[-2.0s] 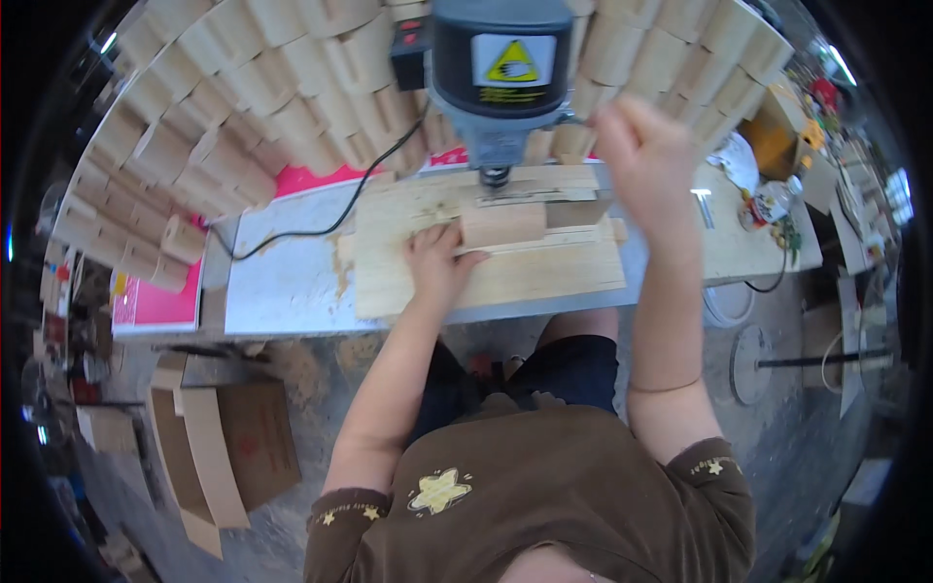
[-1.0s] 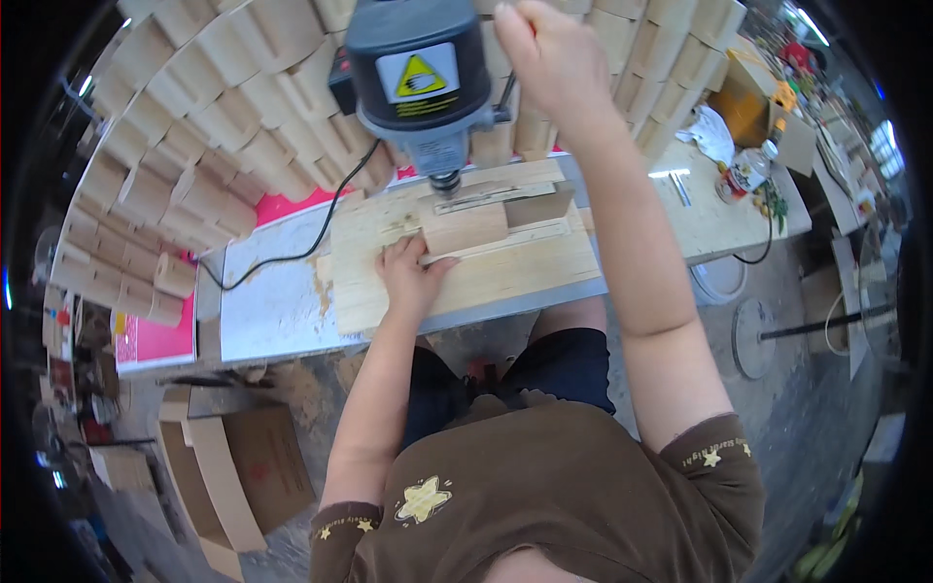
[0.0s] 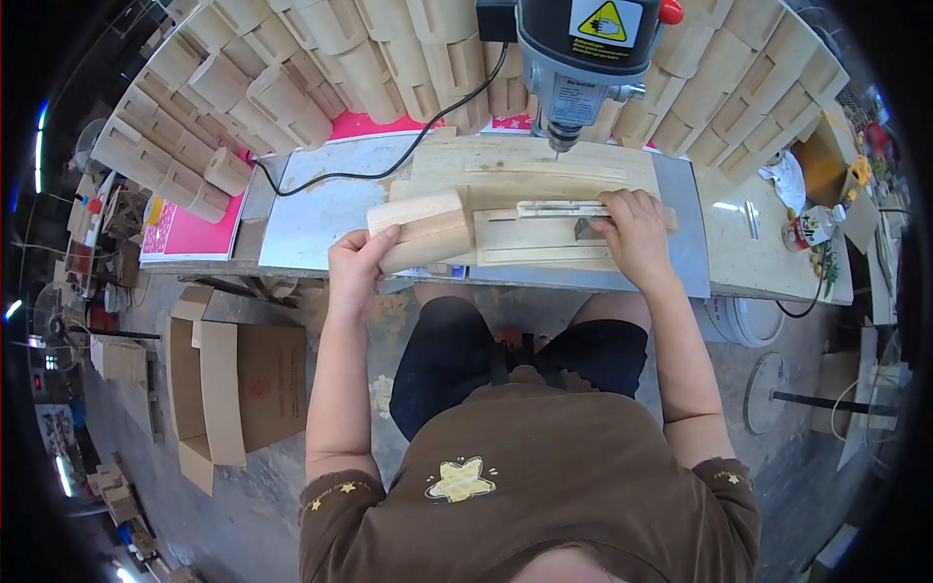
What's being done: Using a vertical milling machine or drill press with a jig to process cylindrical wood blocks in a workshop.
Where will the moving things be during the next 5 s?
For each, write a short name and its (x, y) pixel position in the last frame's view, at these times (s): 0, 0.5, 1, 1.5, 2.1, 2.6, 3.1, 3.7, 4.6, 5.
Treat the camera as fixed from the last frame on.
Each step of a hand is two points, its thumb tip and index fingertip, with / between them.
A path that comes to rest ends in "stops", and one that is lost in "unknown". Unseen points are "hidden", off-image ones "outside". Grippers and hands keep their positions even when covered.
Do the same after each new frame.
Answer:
grooved wooden cylinder: (420, 230) (490, 241) (552, 233) (538, 185) (531, 185) (526, 186) (526, 186) (559, 187) stops
wooden drilling jig: (554, 233) (560, 242) (600, 239) (585, 192) (581, 193) (578, 193) (578, 194) (607, 195) stops
drill press feed lever with red knob: (655, 48) (655, 48) (655, 48) (655, 48) (651, 42) (641, 103) (633, 126) (650, 52) (632, 129) (649, 55)
left hand: (396, 229)/(389, 245) (463, 216)/(459, 242) (530, 276)/(507, 227) (516, 227)/(495, 186) (504, 221)/(491, 187) (504, 222)/(489, 190) (502, 223)/(490, 185) (535, 222)/(516, 184) stops
right hand: (598, 222)/(603, 199) (590, 236)/(595, 213) (612, 239)/(623, 204) (593, 193)/(606, 160) outside (666, 115)/(660, 116) (621, 167)/(618, 152) outside/(659, 5) (621, 171)/(617, 162) outside/(656, 5)

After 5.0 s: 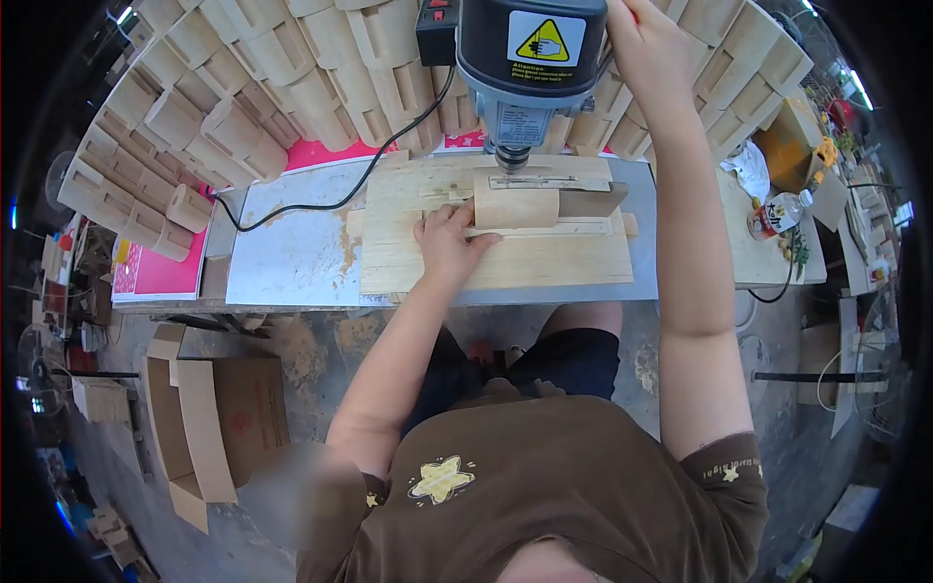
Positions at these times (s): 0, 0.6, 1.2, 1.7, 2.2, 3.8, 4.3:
grooved wooden cylinder: (516, 203) (488, 221) (399, 294) (421, 287) (492, 260) (484, 206) (483, 206)
wooden drilling jig: (566, 207) (547, 225) (499, 286) (508, 284) (543, 265) (536, 208) (536, 207)
drill press feed lever with red knob: (604, 67) (606, 57) (606, 57) (606, 57) (606, 57) (597, 128) (595, 139)
left hand: (495, 239)/(476, 205) (465, 249)/(453, 224) (366, 277)/(364, 297) (393, 267)/(394, 284) (470, 268)/(456, 259) (462, 245)/(449, 208) (462, 245)/(449, 206)
right hand: (611, 2)/(611, 12) (572, 220)/(573, 198) (545, 272)/(545, 247) (547, 274)/(545, 249) (551, 261)/(552, 230) (611, 152)/(607, 154) (596, 172)/(595, 170)

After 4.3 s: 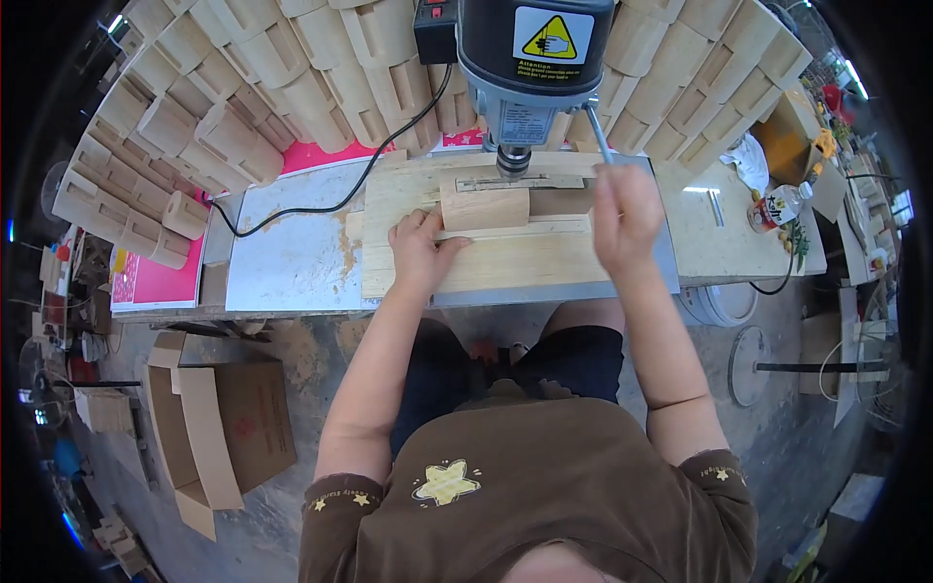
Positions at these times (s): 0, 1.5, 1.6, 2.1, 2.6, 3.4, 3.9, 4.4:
grooved wooden cylinder: (484, 204) (517, 201) (515, 201) (518, 198) (324, 226) (265, 261) (153, 207) (156, 198)
wooden drilling jig: (538, 204) (567, 203) (565, 204) (566, 200) (514, 272) (506, 271) (522, 276) (527, 276)
drill press feed lever with red knob: (599, 136) (610, 109) (602, 79) (616, 46) stops
left hand: (464, 244)/(449, 205) (493, 240)/(474, 203) (494, 238)/(473, 201) (495, 227)/(479, 199) (310, 238)/(303, 230) (289, 274)/(255, 267) (171, 206)/(153, 217) (174, 195)/(147, 213)
right hand: (600, 169)/(600, 168) (620, 99)/(620, 108) (614, 21)/(618, 35) (588, 189)/(586, 158) (576, 255)/(572, 232) (575, 267)/(568, 237) (589, 281)/(583, 247) (585, 285)/(584, 251)

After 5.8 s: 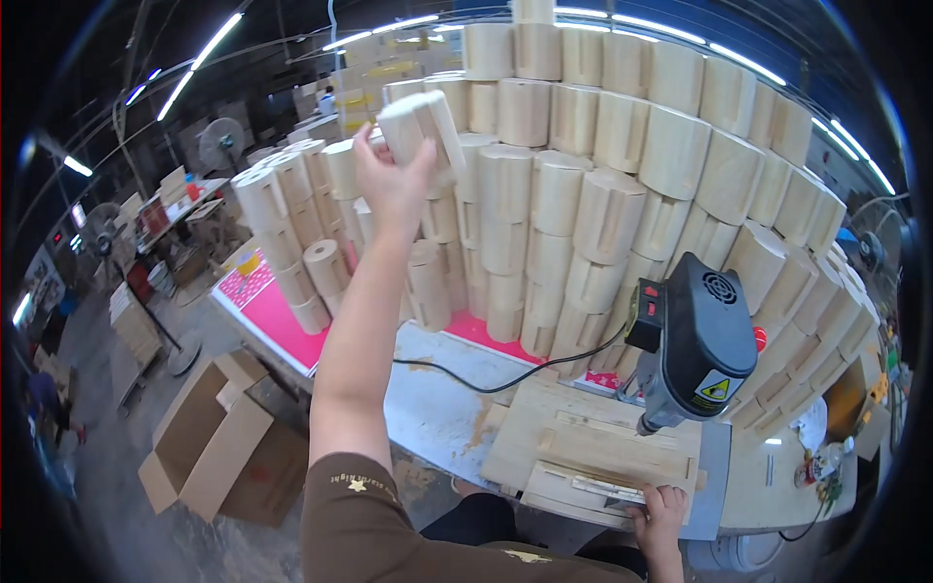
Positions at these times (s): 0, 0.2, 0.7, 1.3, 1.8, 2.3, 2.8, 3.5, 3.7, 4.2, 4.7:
grooved wooden cylinder: (423, 140) (447, 288) (549, 471) (594, 478) (621, 459) (603, 436) (602, 434) (600, 435) (602, 434) (625, 442) (624, 441)
wooden drilling jig: (590, 494) (588, 499) (612, 481) (635, 487) (653, 475) (637, 452) (639, 448) (637, 449) (639, 448) (660, 455) (658, 455)
drill press feed lever with red knob: (752, 356) (752, 356) (752, 356) (752, 356) (752, 356) (752, 356) (736, 357) (709, 424) (704, 423) (735, 363) (713, 420)
left hand: (428, 144)/(381, 130) (436, 282)/(418, 254) (557, 463)/(562, 439) (585, 414)/(592, 420) (590, 481)/(584, 452) (569, 460)/(572, 428) (568, 458)/(567, 438) (567, 456)/(567, 438) (568, 456)/(567, 438) (590, 462)/(591, 440) (590, 465)/(593, 435)
right hand: (631, 512)/(643, 490) (636, 513)/(645, 491) (653, 484)/(662, 463) (642, 489)/(651, 468) (662, 475)/(673, 453) (652, 448)/(665, 421) (749, 304)/(745, 301) (698, 447)/(698, 438) (682, 447)/(684, 437) (750, 304)/(749, 313) (720, 429)/(716, 426)

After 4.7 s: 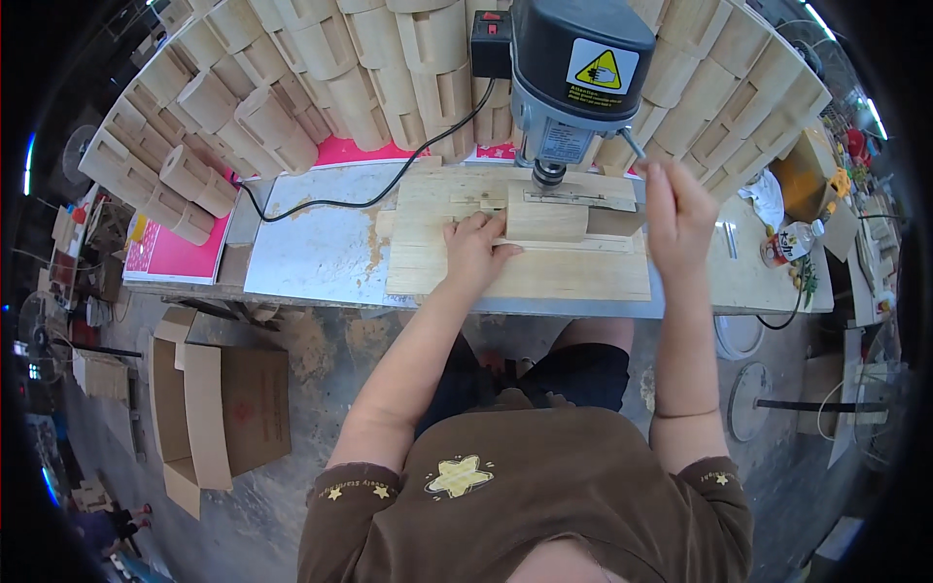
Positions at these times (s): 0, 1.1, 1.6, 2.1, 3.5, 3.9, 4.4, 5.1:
grooved wooden cylinder: (547, 214) (525, 215) (542, 219) (551, 259) (563, 231) (558, 245) (438, 278) (426, 311)
wooden drilling jig: (593, 224) (578, 227) (589, 223) (595, 273) (611, 263) (614, 263) (592, 265) (524, 299)
drill press feed lever with red knob: (634, 146) (647, 88) stops
left hand: (517, 251)/(508, 215) (503, 247)/(496, 226) (510, 254)/(500, 233) (485, 254)/(489, 228) (548, 269)/(530, 227) (542, 271)/(522, 247) (436, 292)/(406, 281) (403, 299)/(400, 319)
right hand: (653, 166)/(647, 165) (629, 25)/(633, 42) (600, 215)/(613, 188) (595, 281)/(614, 245) (598, 261)/(617, 226) (617, 251)/(621, 226) (623, 261)/(622, 231) (591, 281)/(586, 257)

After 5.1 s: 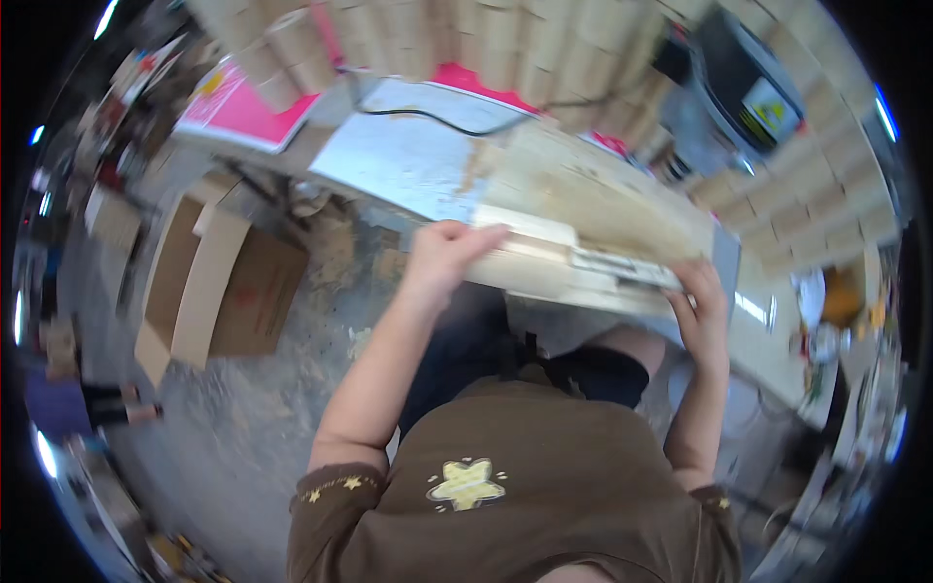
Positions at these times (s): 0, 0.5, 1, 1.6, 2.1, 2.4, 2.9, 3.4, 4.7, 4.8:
grooved wooden cylinder: (522, 251) (574, 270) (635, 242) (627, 205) (628, 207) (626, 206) (632, 205) (637, 204) (646, 219) (653, 221)
wooden drilling jig: (606, 283) (622, 297) (669, 270) (662, 235) (668, 237) (667, 236) (681, 240) (681, 237) (683, 248) (694, 251)
drill press feed lever with red knob: (788, 153) (788, 153) (788, 153) (788, 153) (791, 157) (792, 168) (755, 206) (755, 206) (757, 190) (755, 208)
left hand: (508, 229)/(491, 249) (541, 233)/(538, 255) (615, 229)/(598, 227) (590, 232)/(593, 187) (589, 232)/(594, 192) (591, 230)/(593, 192) (596, 234)/(600, 196) (599, 232)/(603, 192) (604, 239)/(599, 209) (618, 246)/(608, 222)
right hand: (670, 292)/(676, 269) (643, 297)/(650, 274) (678, 275)/(691, 253) (673, 234)/(687, 212) (803, 105)/(795, 106) (812, 139)/(808, 158) (752, 242)/(745, 225) (748, 237)/(745, 219) (754, 216)/(748, 214) (746, 244)/(741, 229)

